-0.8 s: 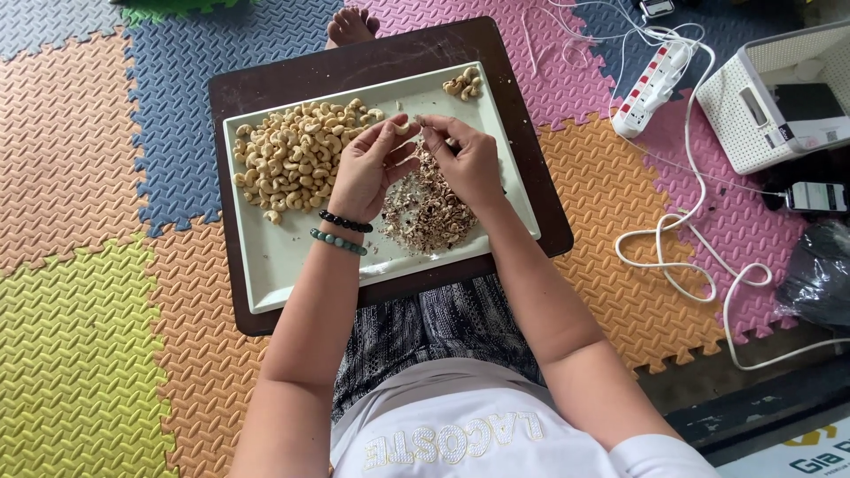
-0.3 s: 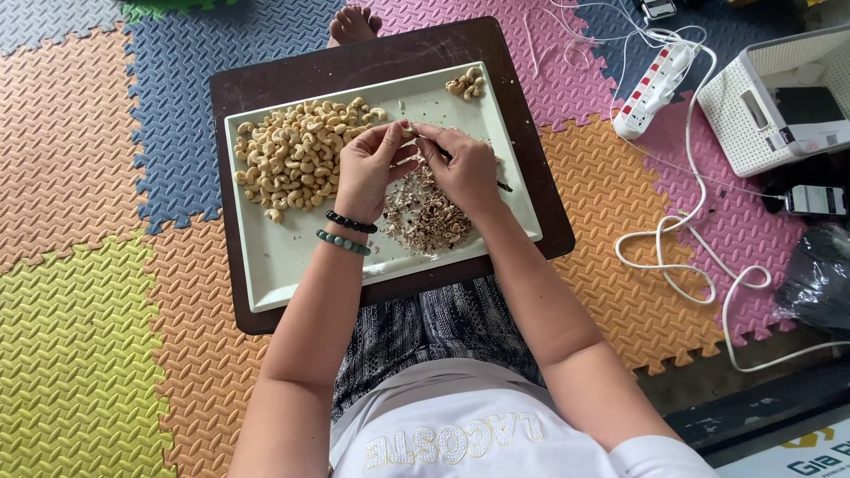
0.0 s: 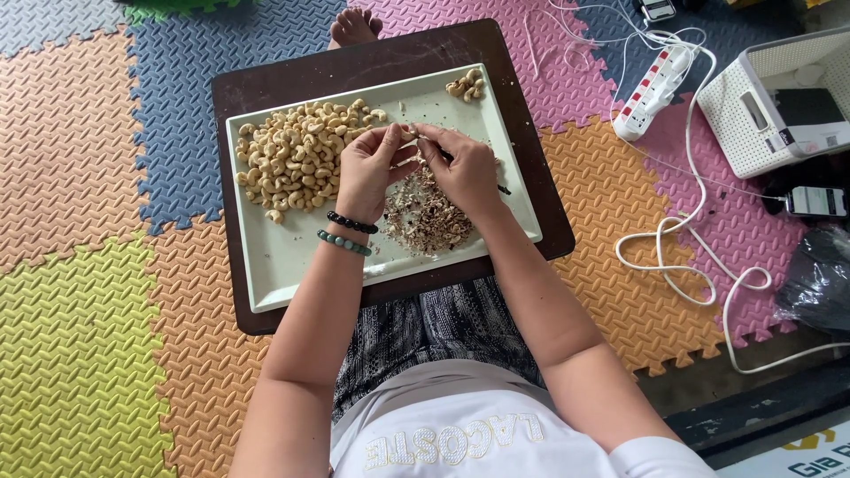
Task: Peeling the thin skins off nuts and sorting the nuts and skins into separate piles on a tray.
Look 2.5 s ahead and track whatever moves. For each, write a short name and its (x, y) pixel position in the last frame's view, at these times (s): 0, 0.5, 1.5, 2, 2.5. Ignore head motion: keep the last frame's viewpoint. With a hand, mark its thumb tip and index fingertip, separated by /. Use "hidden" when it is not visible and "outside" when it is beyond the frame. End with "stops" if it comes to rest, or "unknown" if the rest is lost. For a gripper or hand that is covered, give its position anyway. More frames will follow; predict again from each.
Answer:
left hand: (394, 125)/(401, 129) (402, 131)/(404, 119) (415, 139)/(410, 123) stops

